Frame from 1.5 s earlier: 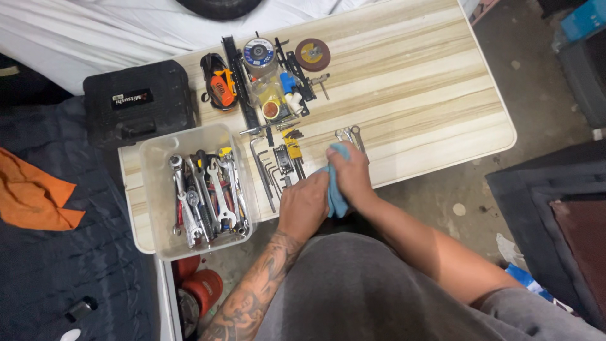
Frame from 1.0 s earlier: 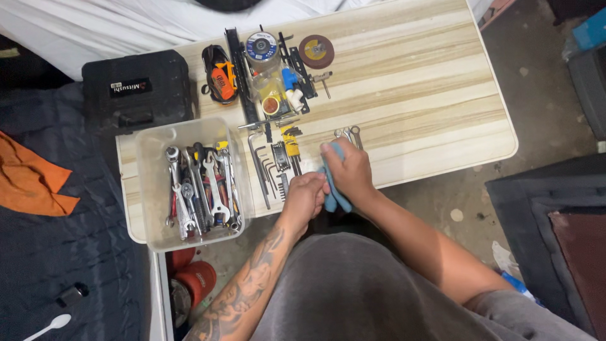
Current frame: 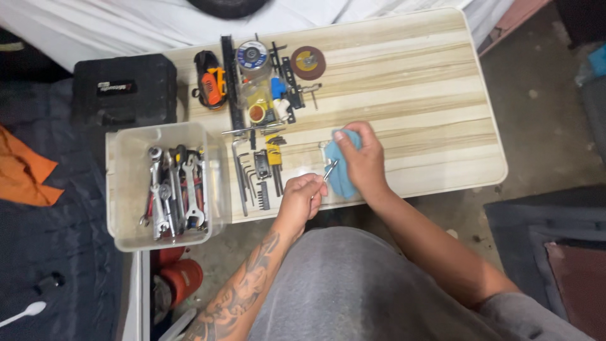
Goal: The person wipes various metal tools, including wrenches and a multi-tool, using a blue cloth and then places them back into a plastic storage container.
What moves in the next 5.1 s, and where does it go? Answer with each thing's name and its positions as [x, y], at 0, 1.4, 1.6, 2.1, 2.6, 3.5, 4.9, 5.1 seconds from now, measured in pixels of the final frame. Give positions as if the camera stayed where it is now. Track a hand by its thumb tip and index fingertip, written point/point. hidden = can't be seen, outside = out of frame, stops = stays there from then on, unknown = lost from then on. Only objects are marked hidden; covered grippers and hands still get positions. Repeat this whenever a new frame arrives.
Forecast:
blue cloth: [341, 165] [304, 169] [309, 162] [309, 162] [309, 162] [309, 162] [313, 157] [303, 151]
small silver wrench: [328, 174] [277, 167] [261, 163] [162, 194] [154, 197] hidden hidden hidden
dark steel combination wrench: [335, 155] [335, 155] [335, 155] [335, 155] [335, 155] [335, 155] [345, 149] [304, 159]
left hand: [319, 176]/[322, 192] [280, 179]/[284, 175] [262, 181]/[258, 170] [157, 208]/[151, 195] [177, 220]/[157, 206] [201, 191]/[190, 166] [323, 166]/[319, 165] [302, 156]/[311, 157]
right hand: [338, 134]/[344, 132] [306, 151]/[309, 150] [264, 170]/[265, 170] [161, 183]/[167, 186] [153, 185]/[162, 191] [215, 159]/[217, 162] [347, 159]/[351, 148] [311, 176]/[314, 168]

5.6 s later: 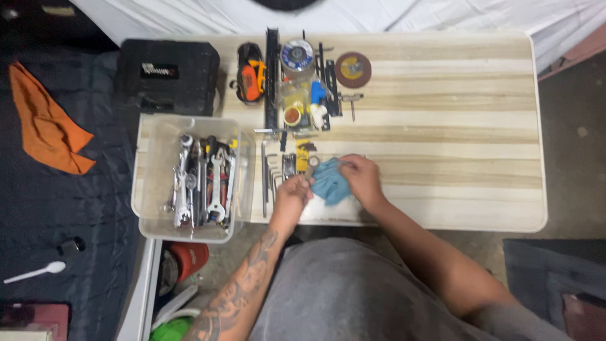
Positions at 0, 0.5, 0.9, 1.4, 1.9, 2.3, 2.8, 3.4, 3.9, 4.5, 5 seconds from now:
blue cloth: [330, 181] [341, 179] [352, 164] [338, 168] [341, 204] [361, 174] [344, 172] [360, 186] [362, 174] [347, 194] [356, 189]
dark steel combination wrench: [311, 174] [328, 173] [346, 172] [342, 149] [341, 163] [340, 174] [357, 144] [336, 181] [322, 177] [328, 182] [334, 186]
left hand: [306, 180]/[314, 184] [336, 185]/[334, 184] [339, 177]/[346, 185] [332, 180]/[333, 187] [332, 164]/[322, 172] [330, 161]/[327, 178] [345, 185]/[347, 196] [320, 170]/[325, 186] [325, 180]/[330, 187] [329, 193]/[330, 182] [333, 174]/[342, 191]
right hand: [340, 166]/[339, 159] [335, 147]/[345, 163] [377, 135]/[355, 141] [328, 159]/[329, 158] [321, 186]/[324, 177] [345, 154]/[357, 165] [345, 157]/[343, 159] [347, 162]/[349, 165] [359, 173]/[375, 155] [340, 172]/[340, 175] [358, 165]/[345, 165]

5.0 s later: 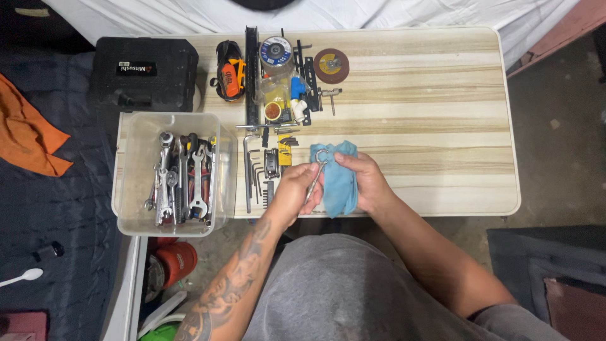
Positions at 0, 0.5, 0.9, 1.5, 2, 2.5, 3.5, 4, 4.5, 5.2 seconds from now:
blue cloth: [337, 178] [329, 169] [335, 173] [336, 160] [320, 168] [318, 181] [313, 181] [313, 181] [313, 181] [303, 187]
dark steel combination wrench: [315, 176] [312, 169] [317, 168] [315, 165] [326, 149] [285, 170] [170, 184] [200, 176] [201, 174] hidden
left hand: [314, 164]/[324, 181] [306, 160]/[315, 178] [313, 167]/[317, 185] [311, 172]/[321, 173] [315, 181]/[319, 188] [290, 189]/[295, 196] [205, 198]/[204, 199] [227, 189]/[223, 193] [226, 191]/[221, 191] [271, 187]/[270, 184]
right hand: [339, 155]/[326, 155] [325, 166]/[324, 155] [343, 149]/[330, 149] [348, 132]/[337, 144] [312, 160]/[314, 159] [310, 168]/[324, 164] [214, 185]/[212, 183] [212, 197]/[213, 177] [214, 197]/[217, 178] [309, 193]/[313, 180]

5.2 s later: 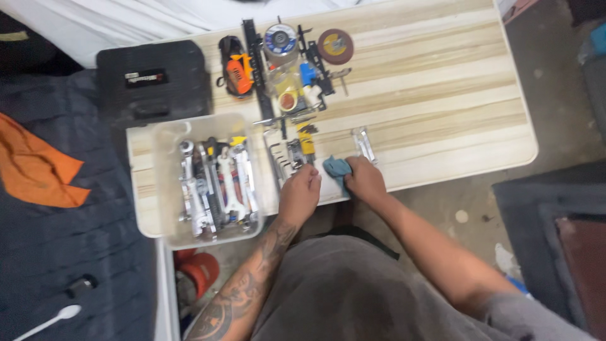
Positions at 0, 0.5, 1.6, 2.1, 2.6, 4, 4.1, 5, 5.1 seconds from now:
blue cloth: [338, 171] [388, 169] [376, 132] [382, 129] [374, 134] [402, 120] [400, 119] [383, 141] [384, 143]
silver combination wrench: [359, 144] [358, 143] hidden [364, 132] [373, 112] [381, 155] [379, 154] [370, 151] [366, 150]
left hand: [319, 175]/[316, 172] [364, 156]/[355, 157] [379, 155]/[378, 149] [363, 146]/[370, 146] [364, 157]/[375, 155] [366, 165]/[371, 162] [382, 164]/[383, 160] [372, 148]/[371, 152] [365, 151]/[365, 153]
right hand: [346, 175]/[347, 162] [397, 165]/[402, 155] [369, 121]/[373, 125] [394, 102]/[373, 113] [366, 130]/[358, 138] [399, 110]/[392, 111] [393, 109]/[386, 112] [382, 149]/[381, 131] [383, 150]/[379, 128]

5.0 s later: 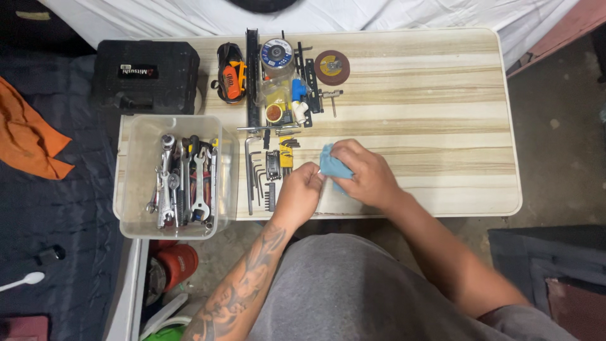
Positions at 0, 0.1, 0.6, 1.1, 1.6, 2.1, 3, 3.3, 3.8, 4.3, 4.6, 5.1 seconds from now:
blue cloth: [334, 167] [334, 169] [349, 164] [354, 157] [351, 157] [342, 151] [330, 183] [342, 186] [336, 156] [340, 153] [312, 178] [303, 178]
silver combination wrench: [321, 174] [318, 172] [327, 165] [338, 178] [335, 178] [332, 177] [312, 177] [308, 173] [313, 176] [317, 179] [296, 177] [275, 179]
left hand: [323, 172]/[324, 176] [317, 174]/[319, 175] [323, 172]/[325, 183] [330, 175]/[337, 196] [332, 187]/[336, 198] [332, 184]/[328, 184] [314, 157]/[313, 166] [285, 156]/[289, 155] [323, 185]/[330, 178] [309, 196]/[313, 202] [293, 196]/[297, 201] [272, 198]/[275, 202]
right hand: [330, 175]/[332, 156] [330, 176]/[329, 153] [363, 132]/[348, 137] [358, 119]/[353, 133] [350, 134]/[350, 138] [344, 131]/[339, 135] [314, 184]/[311, 176] [333, 191]/[325, 173] [322, 159]/[323, 162] [333, 141]/[328, 145] [307, 165]/[315, 151] [273, 169]/[276, 171]

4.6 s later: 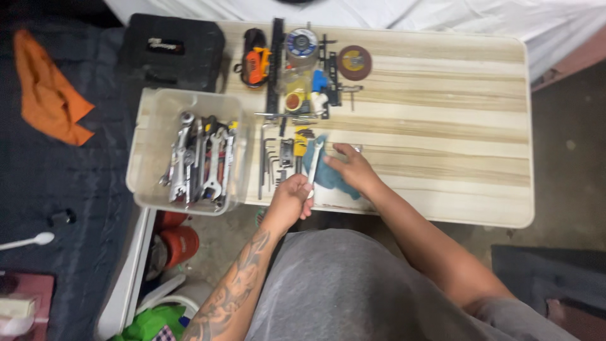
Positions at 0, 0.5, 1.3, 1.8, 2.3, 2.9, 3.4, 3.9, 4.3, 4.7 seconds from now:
blue cloth: [329, 170] [320, 169] [320, 169] [320, 169] [331, 167] [347, 175] [376, 184] [383, 185] [373, 153] [368, 149]
silver combination wrench: [314, 167] [294, 166] [238, 166] [242, 156] hidden hidden hidden hidden hidden hidden
short silver wrench: hidden hidden [342, 162] [342, 162] [342, 162] [350, 159] [356, 157] [345, 161] [352, 154] [363, 142]
left hand: [310, 185]/[312, 191] [289, 184]/[292, 189] [240, 171]/[240, 171] [252, 174]/[248, 177] [241, 152]/[238, 157] [326, 171]/[319, 175] [357, 169]/[349, 170] [342, 172]/[337, 171] [363, 162]/[365, 152] [347, 157]/[352, 157]
right hand: [325, 157]/[334, 144] [294, 155]/[296, 158] [243, 179]/[253, 158] [248, 183]/[254, 178] [303, 185]/[312, 150] [353, 170]/[361, 172] [382, 183]/[390, 177] [389, 178]/[393, 166] [364, 148]/[369, 138] [388, 106]/[376, 117]

